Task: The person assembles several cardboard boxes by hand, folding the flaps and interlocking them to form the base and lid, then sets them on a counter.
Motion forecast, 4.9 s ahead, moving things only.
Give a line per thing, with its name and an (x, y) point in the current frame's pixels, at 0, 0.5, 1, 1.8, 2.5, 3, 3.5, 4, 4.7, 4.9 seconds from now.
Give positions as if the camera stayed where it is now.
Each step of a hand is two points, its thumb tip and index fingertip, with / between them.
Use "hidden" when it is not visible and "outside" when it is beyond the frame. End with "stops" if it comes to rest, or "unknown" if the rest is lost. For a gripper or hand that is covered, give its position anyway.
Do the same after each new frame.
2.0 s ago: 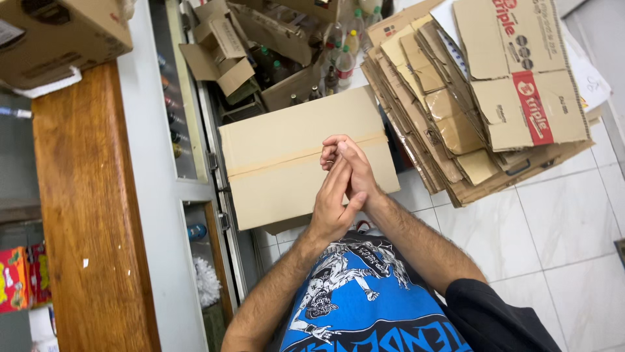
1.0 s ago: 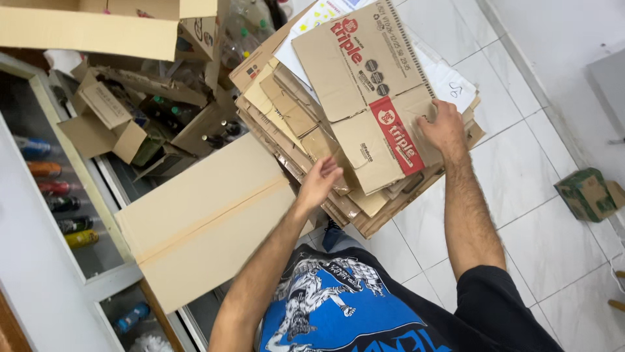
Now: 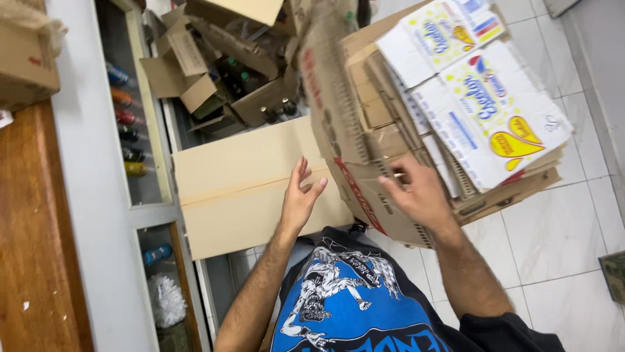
brown cardboard box with red 'triple' print: (356, 147) (229, 179) (267, 199) (256, 191) (266, 186) (261, 187) (266, 189) (259, 192) (266, 193) (269, 193)
left hand: (327, 180)/(303, 160) (234, 187)/(227, 173) (236, 198)/(238, 197) (215, 230)/(204, 195) (265, 250)/(265, 235) (259, 193)/(230, 172) (254, 187)/(233, 173) (211, 183)/(209, 175) (248, 194)/(224, 182) (248, 196)/(228, 187)
right hand: (380, 177)/(391, 165) (258, 218)/(261, 212) (293, 200)/(298, 200) (285, 156)/(270, 143) (284, 155)/(265, 137) (254, 148)/(266, 120) (268, 159)/(270, 144) (271, 167)/(269, 146) (282, 166)/(285, 138) (281, 174)/(298, 154)

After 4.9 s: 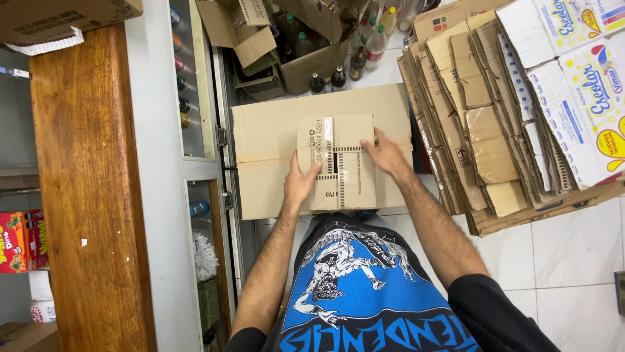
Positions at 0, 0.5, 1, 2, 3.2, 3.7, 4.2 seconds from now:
brown cardboard box with red 'triple' print: (337, 162) (336, 138) (340, 163) (340, 161) (336, 173) stops
left hand: (323, 162)/(296, 150) (281, 166)/(287, 155) (323, 187)/(303, 164) (341, 169)/(311, 149) (295, 165)/(293, 161) (328, 190)/(305, 171) (326, 195)/(309, 181)
right hand: (359, 143)/(376, 125) (401, 136)/(394, 117) (371, 174)/(377, 152) (355, 168)/(361, 138) (346, 163)/(347, 160) (353, 184)/(369, 155) (351, 193)/(373, 169)

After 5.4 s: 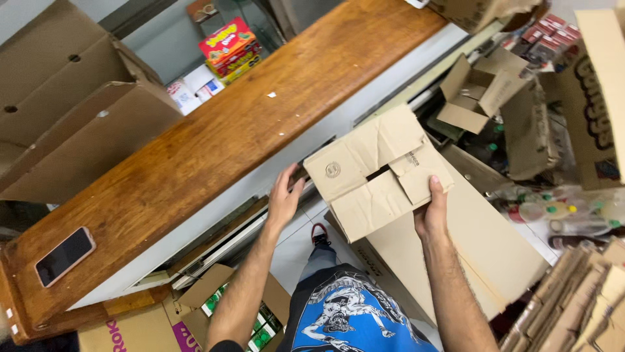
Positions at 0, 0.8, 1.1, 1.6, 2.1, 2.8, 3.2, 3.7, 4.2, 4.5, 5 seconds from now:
brown cardboard box with red 'triple' print: (379, 172) (334, 82) (321, 66) (304, 64) (304, 64) (304, 64) (312, 58) (344, 28) (343, 34) stops
small white paper scrap: (271, 95) (262, 105) (258, 110) (271, 137) (312, 145) (348, 118) hidden hidden hidden hidden hidden
left hand: (300, 176)/(297, 162) (273, 104)/(280, 98) (261, 113)/(261, 108) (275, 145)/(274, 137) (313, 149)/(312, 145) (296, 106)/(279, 77) (306, 98)/(289, 74) (336, 77)/(324, 48) (356, 82)/(344, 49) (414, 144)/(413, 119) outside/(585, 335)
right hand: (435, 172)/(435, 165) (384, 75)/(395, 82) (368, 60)/(380, 70) (355, 70)/(380, 66) (318, 148)/(318, 144) (347, 127)/(348, 129) (334, 87)/(338, 73) (343, 80)/(343, 54) (361, 87)/(361, 60) (420, 140)/(433, 115) (614, 342)/outside

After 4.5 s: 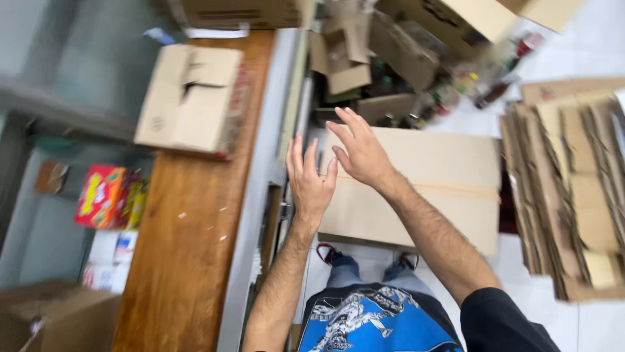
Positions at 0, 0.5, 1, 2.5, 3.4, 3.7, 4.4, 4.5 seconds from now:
white 'Escolar' cardboard box: (620, 103) (620, 103) outside outside (536, 178) (487, 181) (506, 182) (505, 183)
left hand: (334, 159)/(315, 141) (570, 210)/(563, 185) outside (575, 196)/(571, 196) (379, 215)/(375, 211) (381, 175)/(355, 164) (386, 209)/(376, 190) (390, 209)/(381, 183)
right hand: (335, 147)/(326, 122) (581, 172)/(597, 152) outside outside (552, 201)/(544, 190) (532, 201)/(522, 192) (527, 181)/(524, 171) (517, 178)/(507, 167)

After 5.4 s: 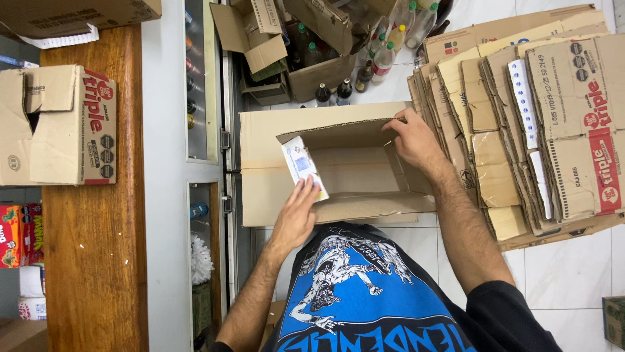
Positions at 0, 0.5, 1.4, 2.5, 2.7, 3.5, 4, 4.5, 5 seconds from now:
white 'Escolar' cardboard box: (352, 168) (351, 167) (347, 168) (345, 144) (348, 158) (346, 176) (340, 184) stops
left hand: (310, 212)/(313, 183) (316, 195)/(308, 196) (307, 167)/(283, 148) (252, 181)/(263, 165) (273, 188)/(280, 177) (328, 219)/(314, 195) (319, 176)/(295, 161) (310, 179)/(285, 167) (293, 176)/(284, 165)
right hand: (400, 137)/(388, 129) (406, 138)/(394, 125) (392, 147)/(407, 127) (446, 149)/(429, 133) (420, 164)/(408, 150) (392, 161)/(382, 145) (385, 144)/(400, 131) (375, 162)/(382, 151) (373, 174)/(378, 156)

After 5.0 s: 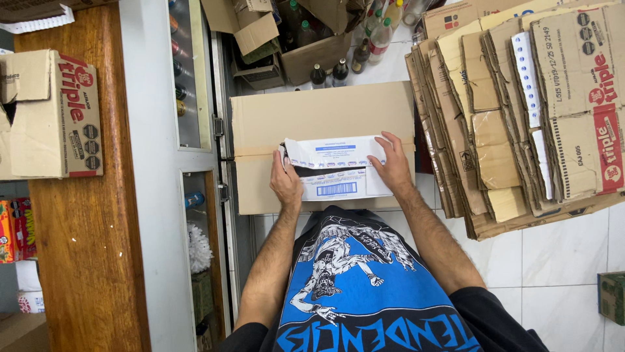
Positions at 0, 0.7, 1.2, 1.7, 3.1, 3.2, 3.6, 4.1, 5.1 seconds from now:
white 'Escolar' cardboard box: (337, 168) (337, 169) (300, 156) (126, 159) outside outside outside outside (17, 130)
left hand: (287, 161)/(278, 150) (297, 180)/(279, 171) (264, 204)/(243, 193) (148, 257)/(111, 244) outside outside outside outside (382, 175)/(386, 163)
right hand: (370, 157)/(375, 138) (380, 169)/(392, 160) (363, 144)/(365, 131) (222, 117)/(225, 75) outside outside (57, 65)/(58, 29) outside (420, 117)/(423, 100)

